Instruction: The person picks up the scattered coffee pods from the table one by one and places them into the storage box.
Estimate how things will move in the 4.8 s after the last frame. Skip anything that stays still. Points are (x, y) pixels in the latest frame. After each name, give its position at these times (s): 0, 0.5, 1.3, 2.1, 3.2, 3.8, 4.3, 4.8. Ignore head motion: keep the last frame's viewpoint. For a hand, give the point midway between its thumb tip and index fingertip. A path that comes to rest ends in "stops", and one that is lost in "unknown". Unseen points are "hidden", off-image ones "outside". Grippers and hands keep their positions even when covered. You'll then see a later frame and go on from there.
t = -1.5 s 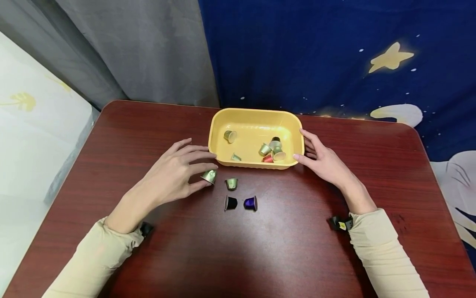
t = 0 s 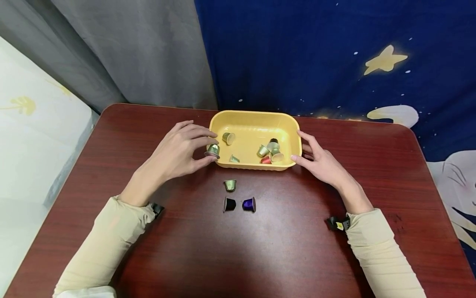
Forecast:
light green coffee pod: (213, 151) (217, 147) (222, 145) (229, 144) (235, 145) (237, 144) stops
left hand: (212, 152) (216, 148) (221, 144) (228, 144) (234, 144) (235, 143) stops

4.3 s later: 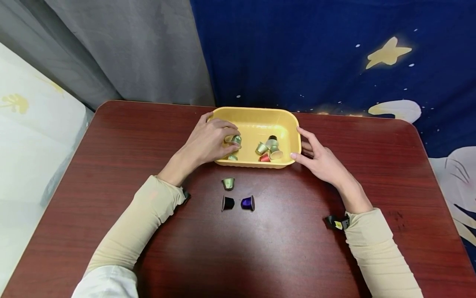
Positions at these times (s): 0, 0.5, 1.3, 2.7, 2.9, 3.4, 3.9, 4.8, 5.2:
left hand: (234, 141) (235, 144) (235, 144) (235, 142) (236, 142) (235, 145) (232, 148) (227, 161) (227, 165)

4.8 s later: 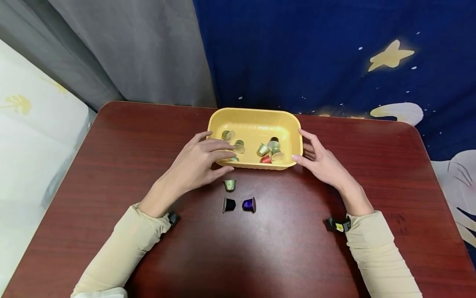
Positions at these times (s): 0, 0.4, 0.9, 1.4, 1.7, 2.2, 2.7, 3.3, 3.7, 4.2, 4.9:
light green coffee pod: (230, 185) (230, 185) (230, 185) (230, 185) (230, 185) (230, 185) (230, 185) (232, 190) (236, 191) (240, 192) (241, 194)
left hand: (229, 163) (228, 166) (227, 176) (227, 184) (226, 186) (227, 186) (226, 185) (229, 190) (231, 190) (235, 191) (237, 193)

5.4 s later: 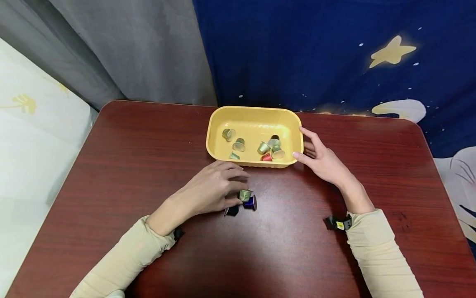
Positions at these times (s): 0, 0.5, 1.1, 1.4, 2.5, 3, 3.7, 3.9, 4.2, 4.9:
light green coffee pod: (245, 195) (246, 196) (246, 190) (245, 185) (243, 163) (243, 155) (244, 146) (245, 145) (246, 144) (249, 144)
left hand: (241, 195) (242, 197) (241, 190) (241, 185) (238, 165) (238, 157) (239, 148) (240, 147) (241, 147) (245, 146)

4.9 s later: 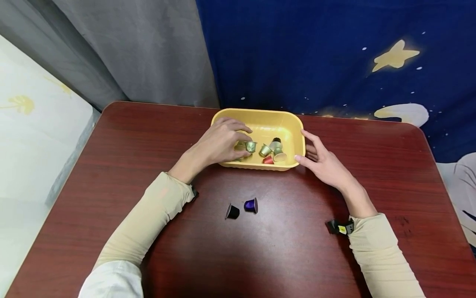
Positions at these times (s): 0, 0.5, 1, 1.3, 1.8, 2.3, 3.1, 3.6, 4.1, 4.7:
left hand: (246, 149) (248, 150) (249, 150) (249, 151) (249, 150) (250, 149) (249, 154) (246, 159) (243, 164) (237, 176)

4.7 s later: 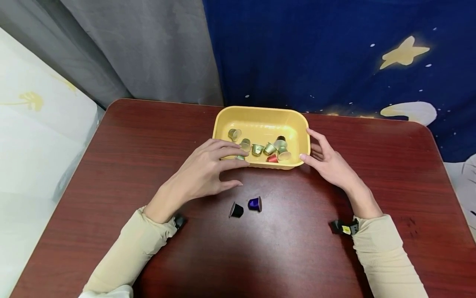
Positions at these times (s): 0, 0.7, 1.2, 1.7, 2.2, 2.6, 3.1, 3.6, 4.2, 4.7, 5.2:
black coffee pod: (237, 210) (237, 210) (237, 210) (237, 210) (237, 210) (237, 210) (238, 210) (237, 209) (240, 208) (242, 203) (241, 192)
left hand: (241, 174) (235, 186) (231, 198) (232, 207) (232, 210) (232, 213) (234, 213) (233, 213) (237, 212) (239, 205) (238, 196)

